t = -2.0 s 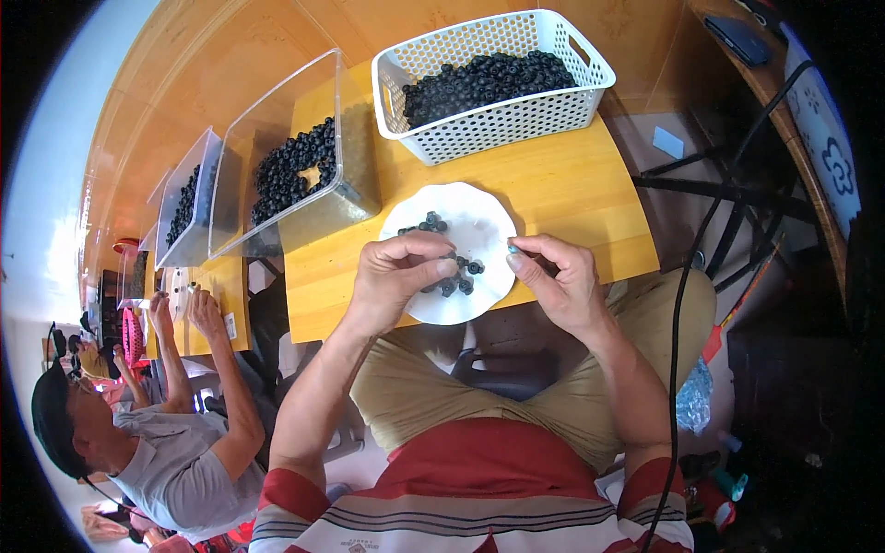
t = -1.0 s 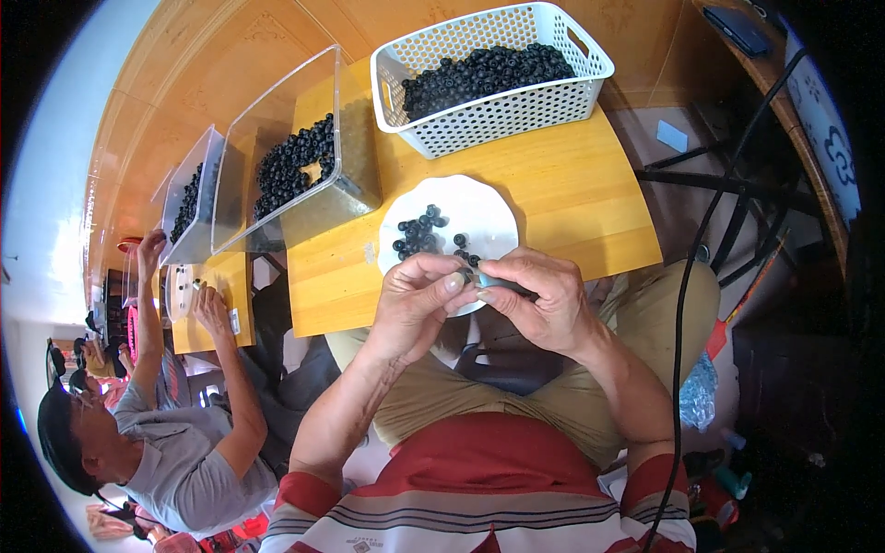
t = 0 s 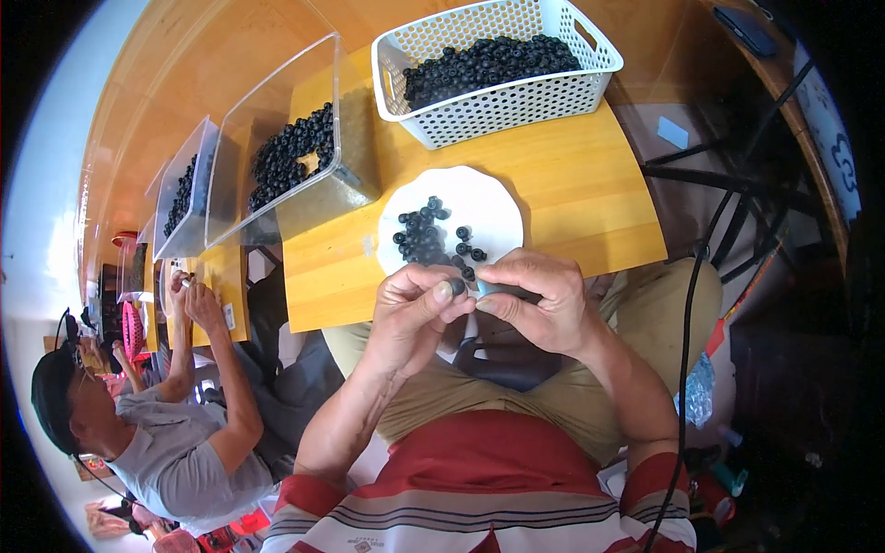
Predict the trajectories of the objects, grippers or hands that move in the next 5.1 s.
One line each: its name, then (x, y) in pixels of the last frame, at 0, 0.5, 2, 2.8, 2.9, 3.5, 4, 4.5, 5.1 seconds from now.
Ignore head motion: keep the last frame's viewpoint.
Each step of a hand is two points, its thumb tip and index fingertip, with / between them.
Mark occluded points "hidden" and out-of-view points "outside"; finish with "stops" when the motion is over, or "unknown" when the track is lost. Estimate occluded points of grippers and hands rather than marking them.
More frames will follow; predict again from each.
small blue-handled trimming knife: (485, 288) (485, 291) (483, 296) (482, 300) (482, 301) (523, 266) (562, 234) (564, 218) (573, 213)
small round black piece: (456, 286) (461, 290) (461, 301) (466, 303) (466, 301) (479, 156) hidden hidden hidden
left hand: (438, 289)/(443, 283) (443, 290)/(449, 285) (444, 302)/(446, 295) (447, 305)/(452, 304) (447, 305)/(453, 303) (467, 158)/(467, 157) (452, 196)/(452, 189) (459, 330)/(458, 324) (463, 336)/(462, 327)
right hand: (483, 302)/(482, 272) (483, 306)/(483, 275) (483, 307)/(477, 280) (478, 309)/(479, 284) (479, 310)/(478, 286) (506, 274)/(508, 247) (558, 244)/(566, 216) (569, 228)/(573, 206) (576, 224)/(578, 201)

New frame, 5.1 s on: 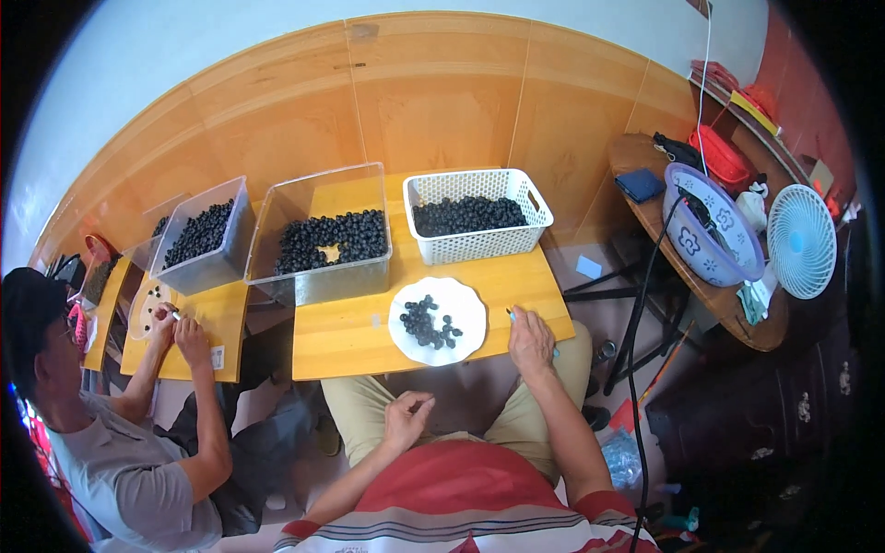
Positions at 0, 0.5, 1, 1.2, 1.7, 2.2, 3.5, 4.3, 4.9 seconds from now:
left hand: (431, 402)/(429, 396) (430, 397)/(429, 394) (427, 396)/(426, 392) (424, 397)/(424, 394) (417, 398)/(416, 395) (414, 400)/(414, 396) (445, 355)/(448, 345) (446, 345)/(451, 344) (457, 345)/(467, 332)

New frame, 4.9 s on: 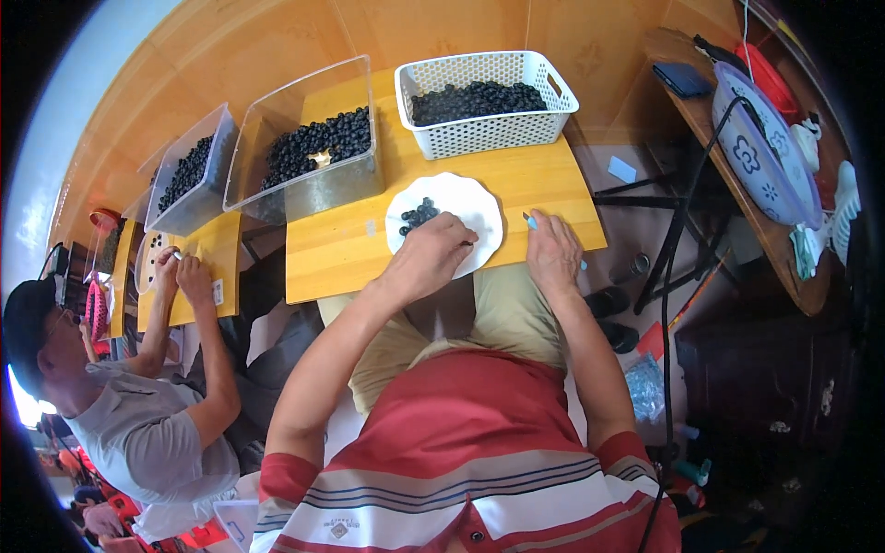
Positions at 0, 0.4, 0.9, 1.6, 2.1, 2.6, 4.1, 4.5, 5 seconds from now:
small blue-handled trimming knife: (531, 223) (534, 227) (468, 256) (458, 268) (463, 272) (476, 253) (474, 278) (474, 281) (471, 285)
small round black piece: hidden (425, 229) (432, 249) (442, 263) (448, 268) (458, 287) stops
left hand: (464, 253)/(475, 237) (416, 230)/(418, 223) (420, 253)/(424, 240) (427, 264)/(435, 256) (434, 269)/(441, 261) (444, 283)/(453, 277) stops
right hand: (535, 229)/(536, 211) (533, 231)/(536, 214) (466, 265)/(466, 245) (452, 278)/(455, 253) (456, 282)/(459, 257) (473, 263)/(474, 245) (469, 289)/(469, 266) stops

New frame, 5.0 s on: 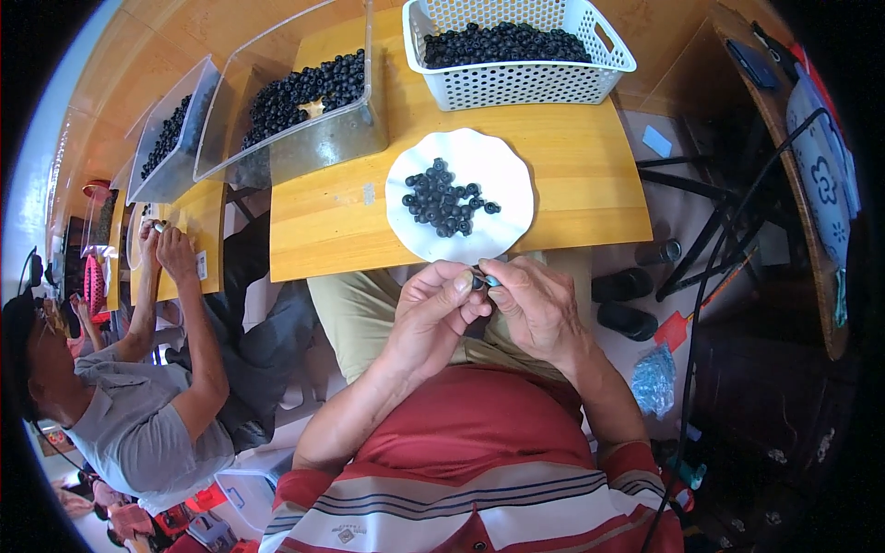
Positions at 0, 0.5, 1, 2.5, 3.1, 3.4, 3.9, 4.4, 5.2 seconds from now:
small blue-handled trimming knife: (491, 281) (497, 287) (503, 287) (568, 287) (580, 289) (569, 279) (527, 258) (494, 259) (490, 266)
small round black piece: (491, 207) (491, 207) (491, 207) (495, 206) (500, 216) (480, 196) (465, 221) (472, 246) (472, 253)
left hand: (457, 278)/(470, 273) (461, 282)/(472, 279) (465, 286)/(475, 285) (490, 216)/(498, 198) (487, 226)/(503, 218) (465, 202)/(469, 187) (446, 224)/(453, 209) (453, 249)/(461, 235) (453, 256)/(461, 246)
right hand: (487, 290)/(487, 262) (474, 297)/(506, 294) (479, 298)/(500, 291) (551, 278)/(558, 267) (560, 280)/(564, 269) (551, 272)/(552, 260) (525, 266)/(523, 232) (488, 271)/(494, 240) (482, 280)/(488, 248)

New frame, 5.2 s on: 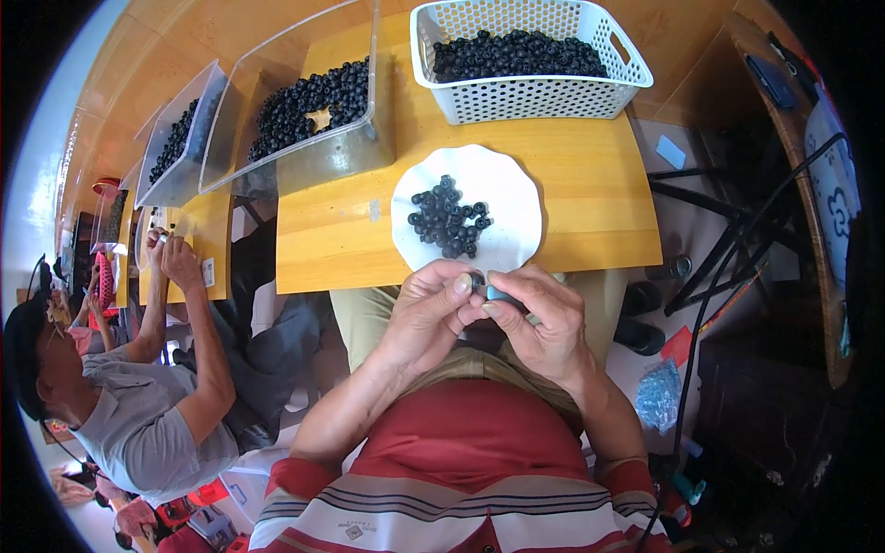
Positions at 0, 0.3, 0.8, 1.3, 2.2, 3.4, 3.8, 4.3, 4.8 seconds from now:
small blue-handled trimming knife: (494, 293) (493, 294) (488, 295) (494, 288) (484, 304) (486, 309) (492, 306) (494, 309) (527, 312)
small round black piece: (476, 279) (475, 282) (468, 285) (463, 291) (463, 292) (473, 301) (475, 304) (477, 300) hidden
left hand: (457, 280)/(466, 270) (457, 281)/(466, 272) (452, 284)/(461, 277) (445, 287)/(457, 284) (446, 291)/(460, 288) (453, 301)/(461, 300) (455, 300)/(463, 303) (459, 298)/(469, 296) (484, 120)/(475, 116)
right hand: (486, 306)/(493, 275) (485, 308)/(492, 277) (481, 308)/(486, 279) (488, 303)/(491, 271) (479, 312)/(486, 283) (470, 317)/(485, 297) (472, 319)/(482, 294) (472, 321)/(491, 308) (506, 317)/(519, 305)

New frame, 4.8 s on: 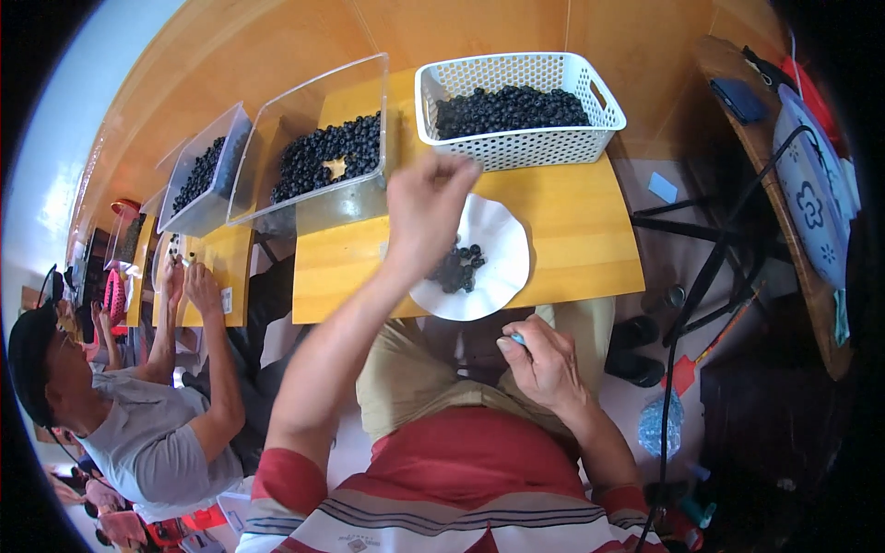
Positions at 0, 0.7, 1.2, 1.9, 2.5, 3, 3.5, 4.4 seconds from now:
small blue-handled trimming knife: (517, 337) (534, 336) (539, 325) (498, 311) (492, 310) (490, 319) (491, 325) (506, 335)
small round black piece: hidden (481, 266) (484, 258) (466, 291) (473, 309) (476, 315) (478, 319) (477, 330)
left hand: (475, 169)/(467, 167) (475, 275)/(479, 262) (484, 272)/(489, 255) (450, 290)/(456, 281) (455, 304)/(465, 303) (456, 310)/(467, 311) (459, 316)/(463, 321) (462, 333)/(464, 318)
right hand: (499, 342)/(510, 331) (518, 336)/(525, 331) (523, 326)/(526, 319) (490, 318)/(494, 297) (477, 322)/(488, 306) (471, 332)/(499, 328) (470, 335)/(499, 333) (482, 341)/(483, 321)

